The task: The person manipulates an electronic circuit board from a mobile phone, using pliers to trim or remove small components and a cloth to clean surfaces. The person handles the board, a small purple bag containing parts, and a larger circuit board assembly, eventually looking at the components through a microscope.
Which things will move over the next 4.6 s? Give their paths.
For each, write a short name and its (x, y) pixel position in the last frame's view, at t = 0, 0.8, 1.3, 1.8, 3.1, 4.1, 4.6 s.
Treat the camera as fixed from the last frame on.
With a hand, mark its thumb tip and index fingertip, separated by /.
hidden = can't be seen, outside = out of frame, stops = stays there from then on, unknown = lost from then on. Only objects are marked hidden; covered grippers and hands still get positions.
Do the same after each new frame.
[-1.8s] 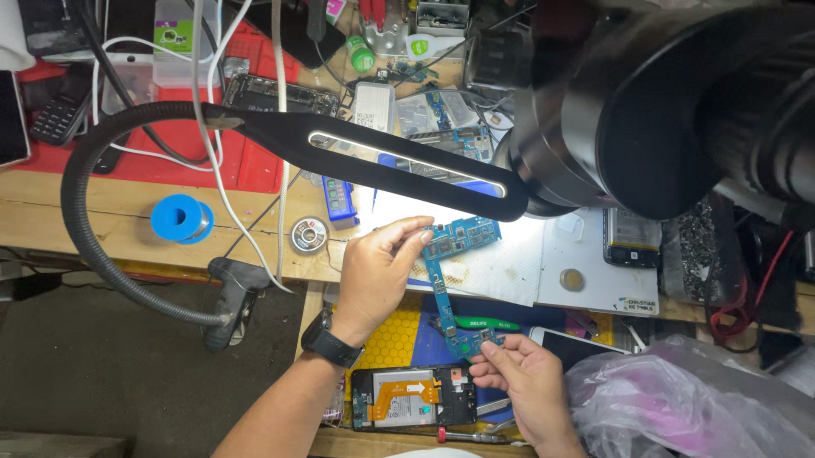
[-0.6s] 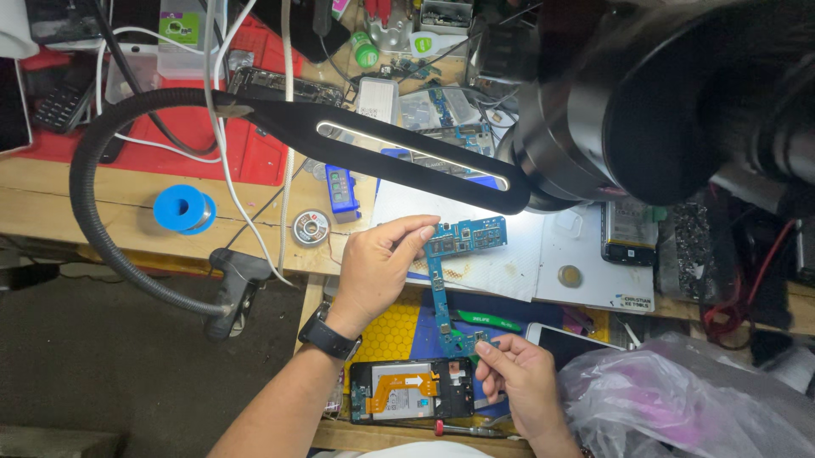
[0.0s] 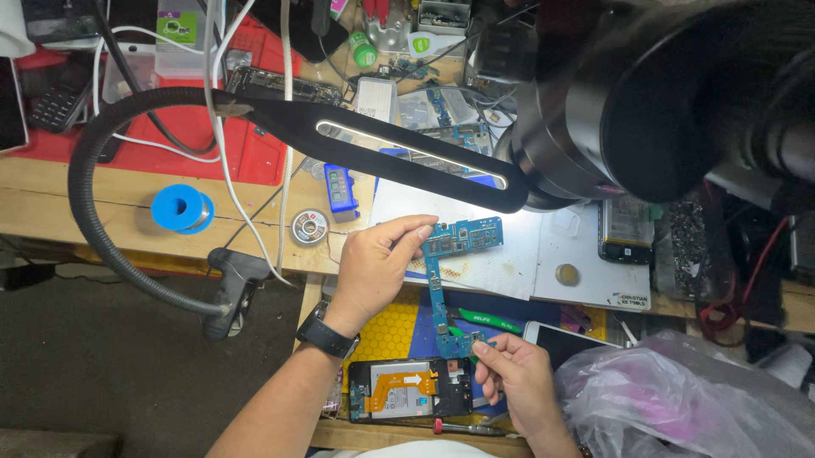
blue L-shaped circuit board: (436, 280) (437, 277) (456, 285) (471, 268) (440, 292) (361, 322) (378, 313)
opened black phone with orange flex cable: (410, 389) (410, 389) (410, 389) (410, 389) (410, 389) (410, 389) (429, 385)
left hand: (426, 231)/(435, 219) (419, 229)/(430, 214) (416, 233)/(426, 219) (400, 244)/(422, 224) (433, 279)/(437, 225) (347, 313)/(353, 287) (361, 311)/(365, 285)
right hand: (481, 345)/(481, 354) (487, 348)/(485, 353) (529, 351)/(520, 339) (502, 373)/(513, 364) (511, 353)/(498, 354) (462, 401)/(467, 360) (452, 415)/(443, 359)

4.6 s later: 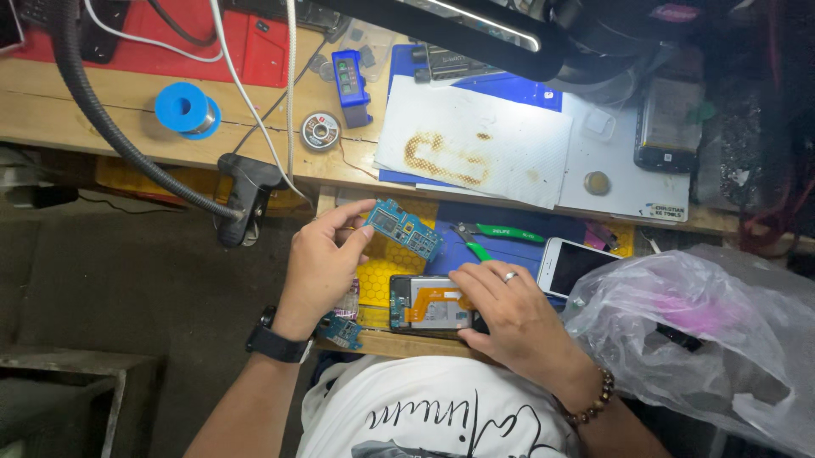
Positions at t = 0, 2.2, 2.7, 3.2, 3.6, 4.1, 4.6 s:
blue L-shaped circuit board: (386, 229) (388, 233) (390, 224) (366, 253) stops
translucent white plastic bag of boards: (694, 337) (694, 337) (694, 337) (694, 337) (694, 337) (743, 352) (665, 338)
left hand: (369, 229)/(373, 203) (387, 262)/(384, 242) (390, 259)/(385, 237) (385, 254)/(385, 237) (374, 260)/(377, 242) (640, 378)/(674, 357) (549, 340)/(635, 274)

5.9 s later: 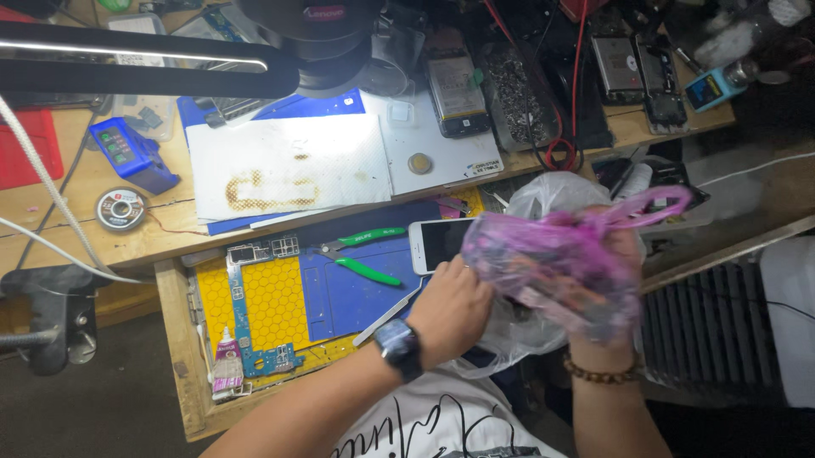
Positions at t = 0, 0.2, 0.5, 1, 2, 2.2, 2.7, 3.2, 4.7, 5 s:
translucent white plastic bag of boards: (541, 274) (542, 244) stops
small purple plastic bag: (554, 261) (503, 273) (401, 289) (354, 291) (395, 289) (401, 278) (402, 279) (405, 288) (396, 305) (388, 303)
stack of phone circuit boards: (560, 282) (505, 291) hidden hidden hidden hidden hidden hidden hidden hidden
left hand: (484, 302)/(487, 280) (429, 308)/(420, 264) (392, 322)/(396, 269) (347, 293)/(355, 292) (387, 292)/(384, 280) (393, 301)/(393, 282) (404, 307)/(404, 288) (399, 304)/(395, 290) (398, 314)/(387, 251) (406, 321)/(404, 288)
right hand: (577, 255)/(575, 226) (540, 254)/(529, 230) (423, 268)/(424, 260) (370, 291)/(376, 275) (407, 286)/(405, 271) (410, 291)/(408, 275) (420, 290)/(416, 278) (418, 284)/(417, 274) (442, 306)/(431, 273) (440, 312)/(445, 301)

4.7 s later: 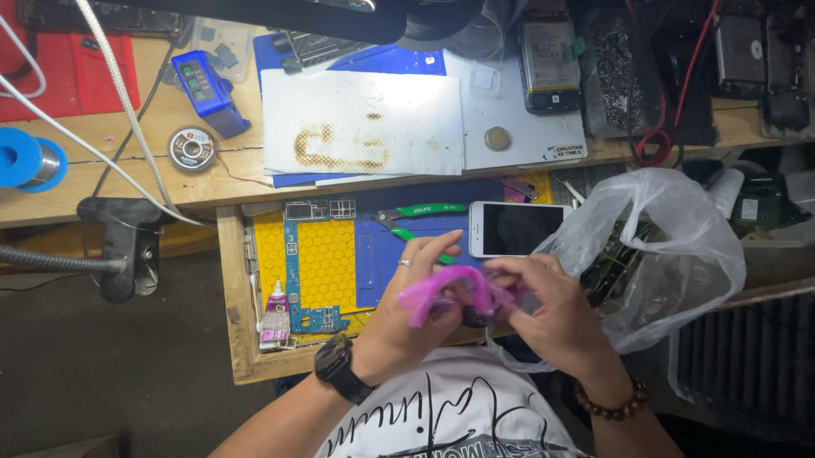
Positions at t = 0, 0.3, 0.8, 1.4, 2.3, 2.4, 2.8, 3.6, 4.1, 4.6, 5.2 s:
small purple plastic bag: (458, 293) (449, 289) (487, 275) (507, 288) (472, 289) (478, 294) (496, 291) (482, 294) (476, 287) (481, 292) (491, 298)
stack of phone circuit boards: hidden hidden hidden hidden (486, 300) (473, 299) (475, 294) (456, 296) (443, 290) (474, 284) (480, 301)
left hand: (454, 301)/(455, 235) (462, 310)/(466, 276) (440, 294)/(454, 280) (490, 285)/(485, 280) (441, 252)/(447, 257) (431, 247)/(435, 253) (430, 273)/(427, 258) (409, 310)/(413, 272) (400, 293)/(414, 264) (416, 308)/(433, 254) (435, 323)/(449, 272)
right hand: (498, 299)/(494, 264) (495, 305)/(504, 295) (512, 285)/(520, 250) (532, 333)/(567, 284) (508, 347)/(491, 323) (511, 343)/(504, 312) (503, 332)/(526, 271) (479, 311)/(471, 273) (461, 306)/(443, 268) (487, 298)/(473, 268) (495, 293)/(468, 260)

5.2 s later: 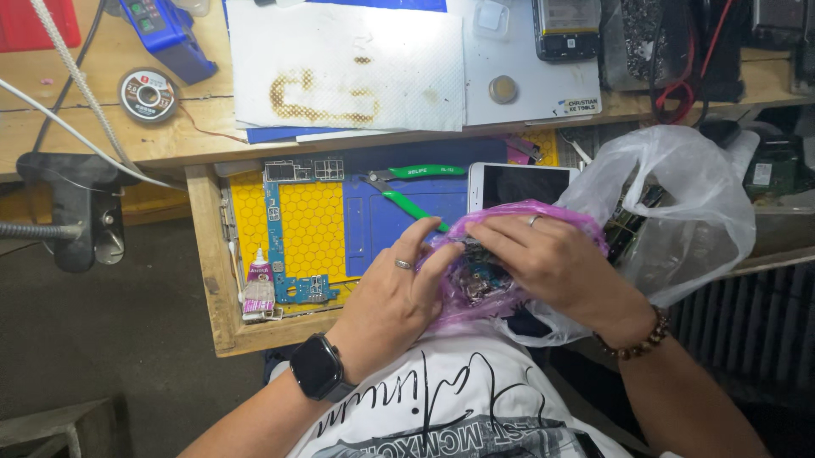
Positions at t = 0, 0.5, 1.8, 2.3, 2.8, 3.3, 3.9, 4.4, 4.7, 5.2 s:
small purple plastic bag: (497, 267) (494, 270) (507, 265) (505, 242) (499, 276) (523, 412) (425, 290) (539, 300) (737, 237) (738, 255)
stack of phone circuit boards: (484, 270) (482, 266) (606, 165) (691, 123) (574, 160) (416, 242) (414, 217) (433, 249) stops
left hand: (436, 293)/(453, 240) (434, 297)/(454, 245) (430, 294)/(452, 241) (394, 275)/(416, 252) (493, 309)/(488, 284) (501, 441)/(492, 409) (432, 293)/(422, 274) (536, 375)/(551, 276) (497, 355)/(516, 301) (475, 330)/(491, 283)
right hand: (500, 261)/(472, 226) (500, 281)/(479, 223) (598, 197)/(594, 151) (703, 136)/(701, 112) (626, 149)/(589, 126) (429, 268)/(416, 215) (433, 291)/(427, 222) (554, 307)/(572, 259) (746, 261)/(765, 263) (738, 256)/(751, 240)

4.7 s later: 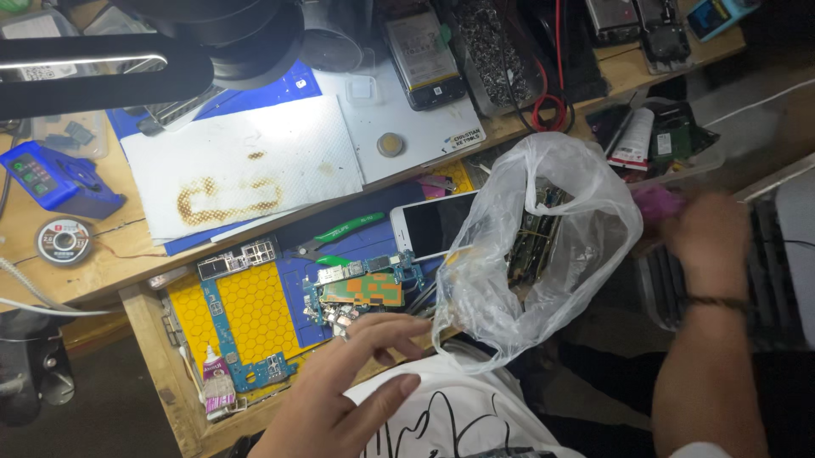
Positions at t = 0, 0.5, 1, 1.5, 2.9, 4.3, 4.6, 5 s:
translucent white plastic bag of boards: (537, 244) (537, 244) (528, 260) (558, 229) hidden (620, 129) stops
small purple plastic bag: (657, 204) (659, 221) (639, 214) stops
left hand: (418, 384)/(425, 327) (406, 364)/(406, 316) (476, 324)/(475, 315) (594, 312)/(609, 298) (319, 339)/(301, 276) (321, 328)/(306, 281) stops
right hand: (671, 224)/(689, 220) (656, 223)/(664, 204) (570, 254)/(561, 240) (550, 266)/(578, 240) unknown

